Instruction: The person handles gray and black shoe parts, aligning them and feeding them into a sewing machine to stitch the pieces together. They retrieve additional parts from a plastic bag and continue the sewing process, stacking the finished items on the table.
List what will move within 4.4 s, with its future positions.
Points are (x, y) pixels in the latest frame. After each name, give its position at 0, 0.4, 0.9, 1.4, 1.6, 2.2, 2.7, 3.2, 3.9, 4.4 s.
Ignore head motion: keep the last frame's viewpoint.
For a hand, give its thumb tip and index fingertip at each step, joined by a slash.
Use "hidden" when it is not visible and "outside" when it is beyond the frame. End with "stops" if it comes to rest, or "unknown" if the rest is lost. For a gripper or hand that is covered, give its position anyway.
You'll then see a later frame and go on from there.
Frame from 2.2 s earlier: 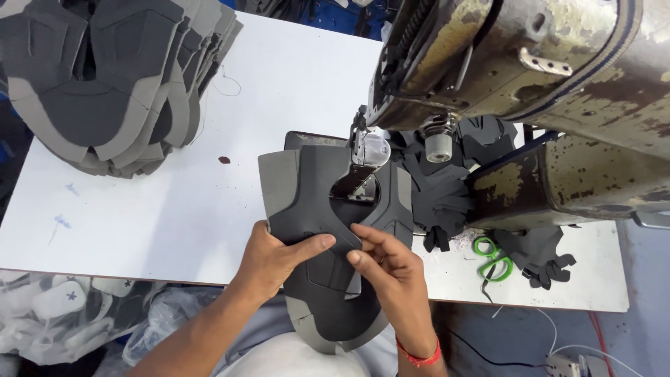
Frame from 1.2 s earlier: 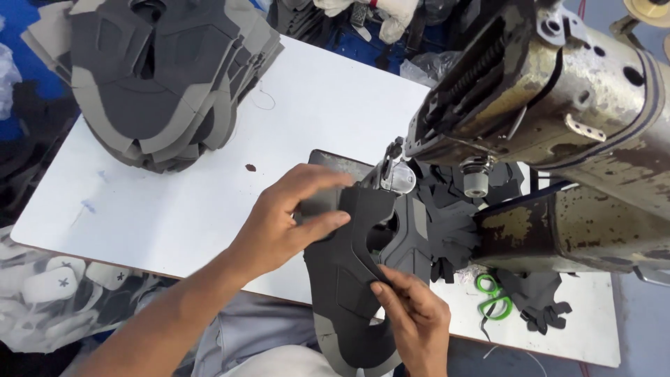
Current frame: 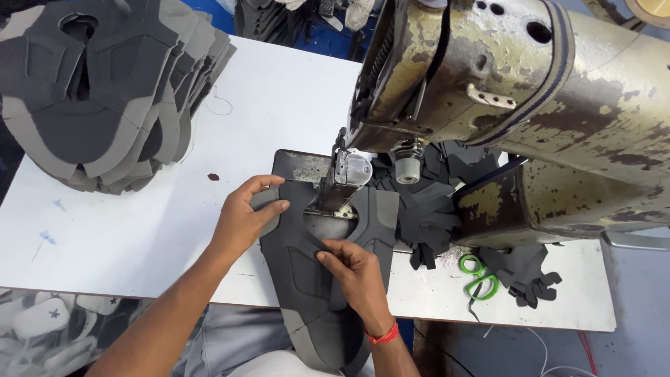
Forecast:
gray and black shoe upper: (316, 269) (314, 272) (313, 278) (322, 285) (324, 284) (332, 261) (332, 238) stops
left hand: (288, 204)/(283, 183) (284, 208)/(277, 193) (293, 220)/(285, 220) (309, 230)/(299, 229) (309, 228)/(300, 198) (326, 199)/(323, 192) (330, 172)/(327, 172) (329, 171)/(324, 174) (329, 175)/(322, 176) (328, 182)/(315, 154)
right hand: (321, 256)/(319, 245) (322, 261)/(321, 247) (337, 280)/(338, 263) (350, 295)/(356, 277) (353, 296)/(359, 277) (361, 285)/(367, 269) (365, 266)/(371, 251) (359, 264)/(367, 249) (355, 265)/(364, 248) (356, 256)/(361, 241)

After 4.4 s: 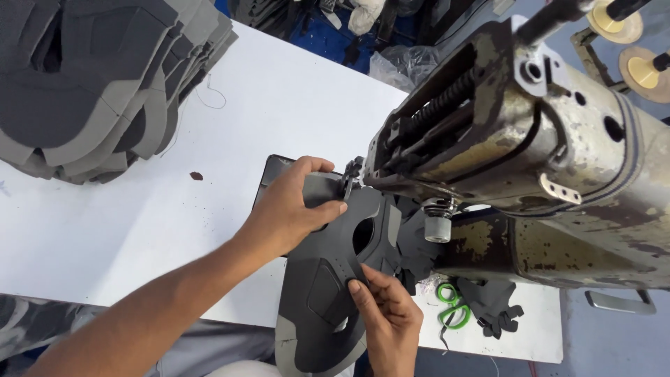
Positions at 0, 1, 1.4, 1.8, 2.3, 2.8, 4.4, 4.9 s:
gray and black shoe upper: (332, 270) (333, 262) (335, 250) (327, 245) (300, 239) (297, 251) (292, 237) (300, 235)
left hand: (343, 211)/(329, 177) (328, 227)/(323, 183) (330, 207)/(323, 163) (337, 190)/(341, 157) (345, 177)/(346, 137) (343, 215)/(329, 175) (341, 204)/(339, 149) (342, 191)/(325, 128)
right hand: (355, 286)/(360, 269) (367, 281)/(370, 266) (369, 258)/(373, 243) (365, 246)/(367, 237) (352, 241)/(358, 234) (352, 237)/(357, 231) (357, 213)/(364, 207) unknown

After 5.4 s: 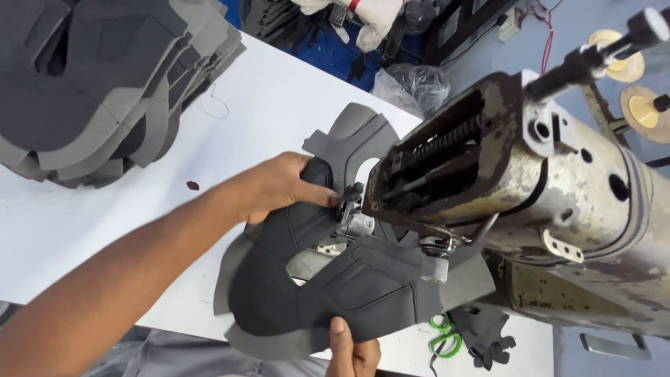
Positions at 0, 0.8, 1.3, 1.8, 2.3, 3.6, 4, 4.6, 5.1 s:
gray and black shoe upper: (319, 257) (337, 241) (328, 229) (328, 220) (344, 246) (331, 222) (329, 217) (319, 219) (321, 222)
left hand: (338, 205)/(337, 188) (328, 197)/(327, 188) (329, 194)/(326, 185) (332, 188)/(326, 177) (319, 192)/(322, 164) (337, 233)/(330, 179) (330, 256)/(316, 187) (317, 227)/(311, 229) (320, 241)/(297, 237)
right hand: (345, 320)/(345, 300) (371, 295)/(390, 275) (329, 304)/(352, 283) (311, 296)/(318, 303) (420, 288)/(442, 265) (372, 241)/(379, 226) (370, 233)/(371, 236) (369, 230)/(370, 225) (366, 245)/(371, 228)

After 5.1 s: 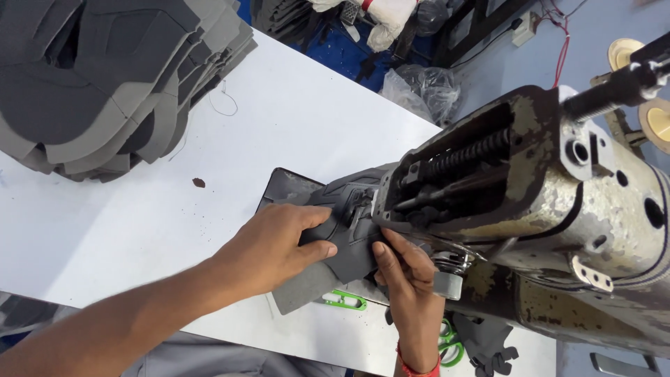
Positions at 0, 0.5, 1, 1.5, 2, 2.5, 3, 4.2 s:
gray and black shoe upper: (335, 230) (347, 221) (352, 232) (334, 230) (345, 232) (360, 228) (362, 215) (283, 216)
left hand: (336, 251)/(311, 246) (343, 238)/(334, 218) (334, 223)/(339, 212) (345, 292)/(336, 217) (338, 244)/(340, 215) (345, 233)/(349, 195) (347, 212)/(359, 182) (226, 228)/(238, 194)
right hand: (381, 255)/(385, 237) (384, 241)/(382, 235) (381, 252)/(392, 233) (390, 261)/(393, 237) (382, 264)/(391, 239) (376, 263)/(389, 238) (384, 248)/(395, 228) (390, 259)/(362, 285)

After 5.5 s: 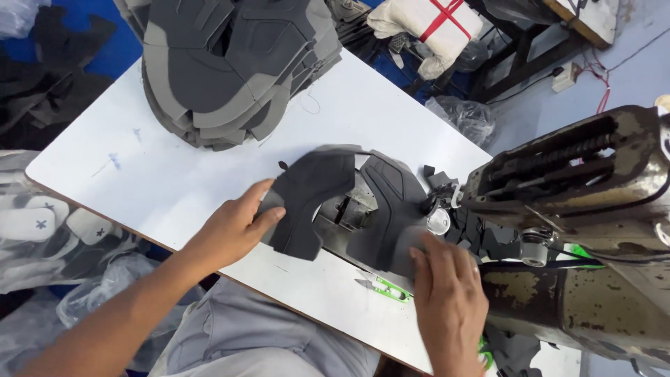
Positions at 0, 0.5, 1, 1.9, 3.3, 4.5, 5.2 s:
gray and black shoe upper: (340, 204) (362, 190) (340, 196) (354, 192) (361, 200) (405, 193) (396, 174)
left hand: (282, 213)/(274, 188) (312, 245)/(329, 241) (318, 199)/(314, 180) (341, 193)/(321, 193) (341, 202)/(334, 189) (389, 185)/(378, 181) (245, 53)/(233, 35)
right hand: (419, 248)/(431, 238) (388, 249)/(361, 227) (381, 230)/(387, 216) (387, 187)/(386, 168) (384, 192)/(379, 175) (441, 256)/(456, 246) unknown

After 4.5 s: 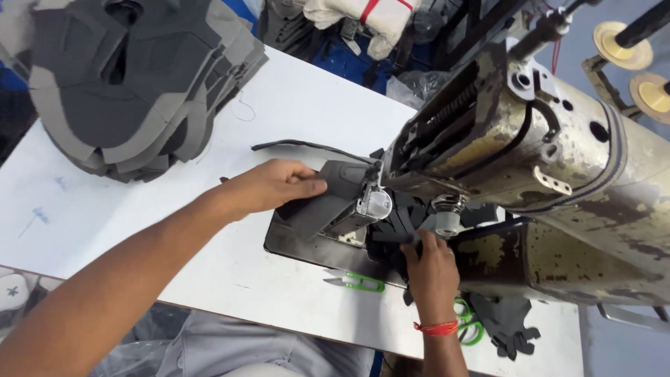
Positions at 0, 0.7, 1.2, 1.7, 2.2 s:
gray and black shoe upper: (330, 194) (316, 176) stops
gray and black shoe upper: (115, 73) (115, 73) (115, 73) (110, 71) (111, 175)
black shoe overlay piece: (403, 249) hidden hidden (353, 333) (291, 288)
left hand: (324, 187)/(318, 184) (147, 83)/(129, 69) (144, 70)/(84, 42) (204, 85)/(157, 17) (194, 241)/(215, 183)

